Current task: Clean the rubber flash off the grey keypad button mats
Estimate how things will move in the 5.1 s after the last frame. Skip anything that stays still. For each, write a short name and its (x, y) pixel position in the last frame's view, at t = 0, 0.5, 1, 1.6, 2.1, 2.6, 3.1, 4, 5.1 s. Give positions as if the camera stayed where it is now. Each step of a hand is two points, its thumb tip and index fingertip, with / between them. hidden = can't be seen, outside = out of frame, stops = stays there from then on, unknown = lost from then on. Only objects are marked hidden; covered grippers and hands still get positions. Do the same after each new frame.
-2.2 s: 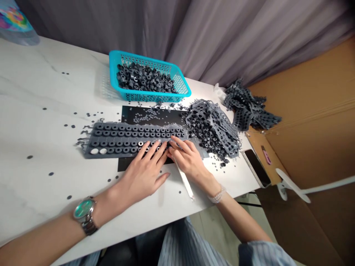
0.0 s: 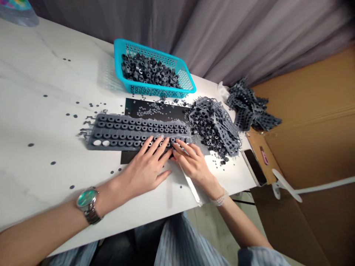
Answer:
white craft knife: (189, 182) (208, 158) (193, 176) (205, 157) (198, 182) (187, 173) (200, 177) (205, 158) (199, 171)
right hand: (177, 158)/(172, 155) (198, 137)/(194, 133) (179, 153)/(176, 152) (199, 138)/(196, 137) (181, 158)/(177, 156) (187, 150)/(181, 148) (186, 152)/(183, 150) (201, 139)/(197, 137) (199, 148)/(194, 146)

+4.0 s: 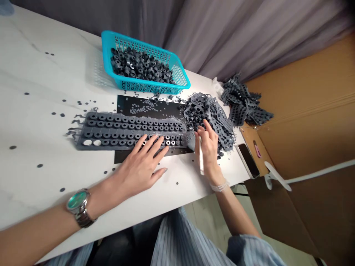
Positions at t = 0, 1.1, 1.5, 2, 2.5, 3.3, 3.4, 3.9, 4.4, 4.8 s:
grey rubber keypad mat: (134, 132) (134, 132) (134, 132) (134, 132) (135, 133) (127, 127) (127, 126) (124, 129) (127, 130) (129, 132)
white craft knife: (200, 154) (195, 167) (199, 180) (187, 177) (216, 149) (197, 135) (205, 132) (215, 127) (207, 124) (205, 158)
left hand: (165, 165)/(169, 147) (165, 166)/(168, 147) (165, 166)/(168, 147) (165, 166)/(168, 148) (158, 155)/(162, 143) (134, 136)/(141, 119) (137, 136)/(144, 119) (167, 132)/(168, 130) (169, 126)/(170, 123) (168, 157)/(170, 144)
right hand: (196, 135)/(192, 133) (194, 144)/(189, 142) (185, 155)/(182, 152) (180, 153)/(175, 151) (198, 138)/(196, 145) (189, 122)/(183, 129) (197, 122)/(190, 126) (207, 114)/(198, 120) (198, 108)/(191, 114) (190, 143)/(186, 139)

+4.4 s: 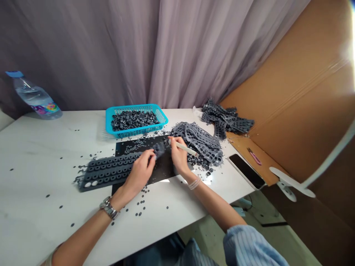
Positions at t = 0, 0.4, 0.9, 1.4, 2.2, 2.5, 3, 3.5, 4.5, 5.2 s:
white craft knife: (184, 147) (189, 177) (178, 196) (174, 196) (175, 195) (173, 193) (185, 185) (181, 185) (184, 192) (194, 168)
left hand: (152, 157)/(155, 154) (159, 184)/(161, 171) stops
right hand: (172, 137)/(170, 142) (173, 167)/(170, 163) (164, 178)/(159, 175) (164, 176)/(160, 174) (164, 177)/(160, 174) (165, 175)/(160, 173) (173, 168)/(169, 165) (167, 169)/(165, 168) (169, 175)/(166, 174) (184, 155)/(184, 153)

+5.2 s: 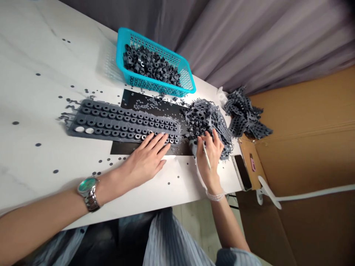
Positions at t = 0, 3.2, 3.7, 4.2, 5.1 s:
grey rubber keypad mat: (127, 124) outside stops
grey rubber keypad mat: hidden (267, 124) (260, 122) (305, 93) (134, 119)
white craft knife: (206, 155) (255, 129) (265, 118) outside (181, 140)
right hand: (201, 138)/(200, 135) (262, 123)/(259, 124) (270, 116)/(270, 117) (351, 74)/(347, 81) (176, 131)/(175, 131)

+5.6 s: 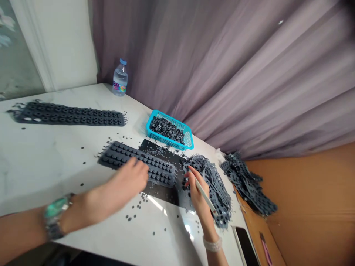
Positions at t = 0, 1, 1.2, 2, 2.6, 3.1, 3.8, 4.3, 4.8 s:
grey rubber keypad mat: (140, 164) (138, 164) (135, 165) (132, 163) (131, 164) (132, 164) stops
white craft knife: (203, 192) (187, 201) (187, 206) (183, 217) (191, 211) (183, 222) (188, 214) (178, 217) (193, 206)
left hand: (134, 180)/(144, 178) (166, 209)/(170, 190) (165, 210)/(170, 192) (165, 212)/(169, 194) (166, 212)/(170, 194) (166, 211)/(169, 194) (162, 213)/(169, 195) (162, 211)/(166, 198) (169, 210)/(172, 193)
right hand: (191, 172)/(189, 166) (177, 188)/(174, 180) (177, 191)/(174, 180) (173, 195)/(170, 189) (182, 188)/(178, 181) (173, 195)/(169, 190) (174, 190)/(171, 186) (169, 193)/(165, 189) (182, 183)/(180, 179)

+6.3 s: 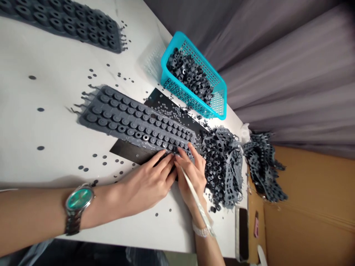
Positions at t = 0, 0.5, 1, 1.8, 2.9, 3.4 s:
white craft knife: (195, 196) (202, 195) (208, 196) (184, 199) (189, 196) (195, 184)
left hand: (169, 184)/(174, 170) (169, 183)/(175, 166) (169, 184)/(177, 165) (169, 184)/(175, 166) (167, 180)/(172, 163) (168, 180)/(174, 162)
right hand: (180, 162)/(175, 160) (183, 162)/(179, 159) (187, 158)/(184, 156) (179, 163)/(172, 156) (177, 162)/(172, 158) (192, 155)/(188, 152)

